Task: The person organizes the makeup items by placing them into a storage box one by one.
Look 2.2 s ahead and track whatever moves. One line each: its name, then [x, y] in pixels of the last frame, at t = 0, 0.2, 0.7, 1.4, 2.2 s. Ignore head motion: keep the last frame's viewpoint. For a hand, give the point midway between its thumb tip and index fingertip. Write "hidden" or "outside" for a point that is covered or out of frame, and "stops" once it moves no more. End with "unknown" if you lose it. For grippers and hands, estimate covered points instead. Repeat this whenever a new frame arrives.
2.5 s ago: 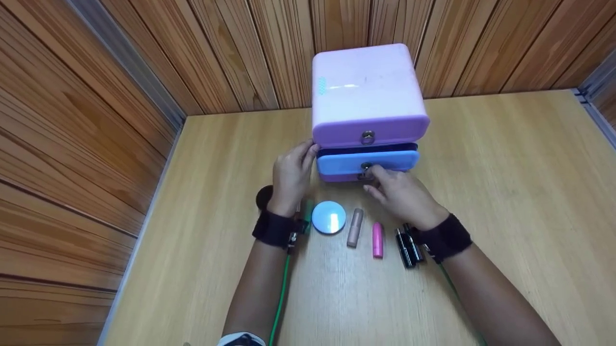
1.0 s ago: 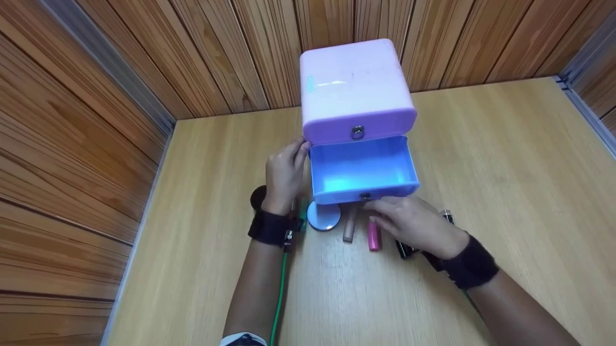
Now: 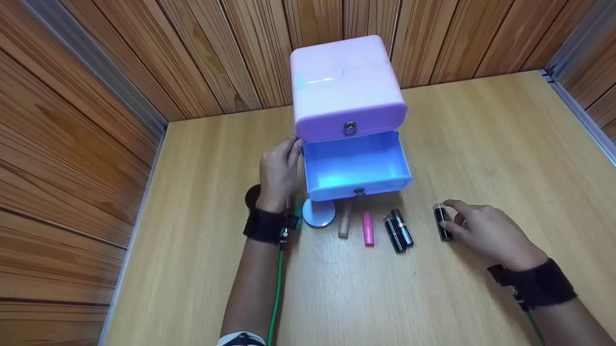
black lipstick with clear tip: [443, 222] [440, 222] [436, 222] [436, 197] [369, 159]
right hand: [448, 215] [444, 215] [435, 221] [431, 194] [366, 154]

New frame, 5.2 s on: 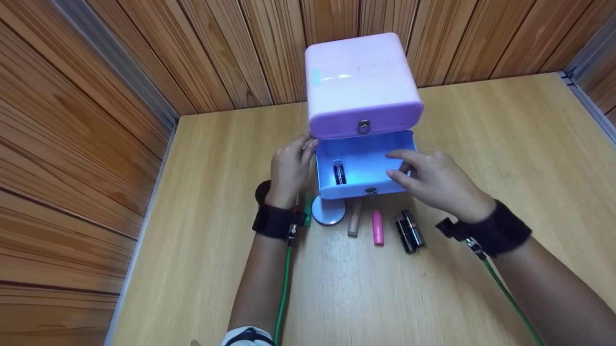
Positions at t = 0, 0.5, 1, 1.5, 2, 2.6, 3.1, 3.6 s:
right hand: [390, 167] [419, 189] [420, 217] [418, 227] [418, 228] [417, 223] [416, 216] [414, 210]

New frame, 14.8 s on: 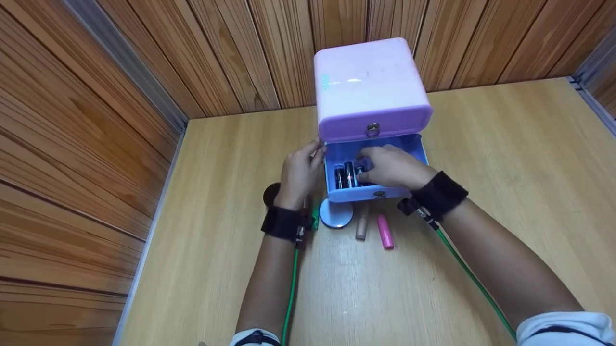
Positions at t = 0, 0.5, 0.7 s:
right hand: [359, 170] [368, 164] [375, 161]

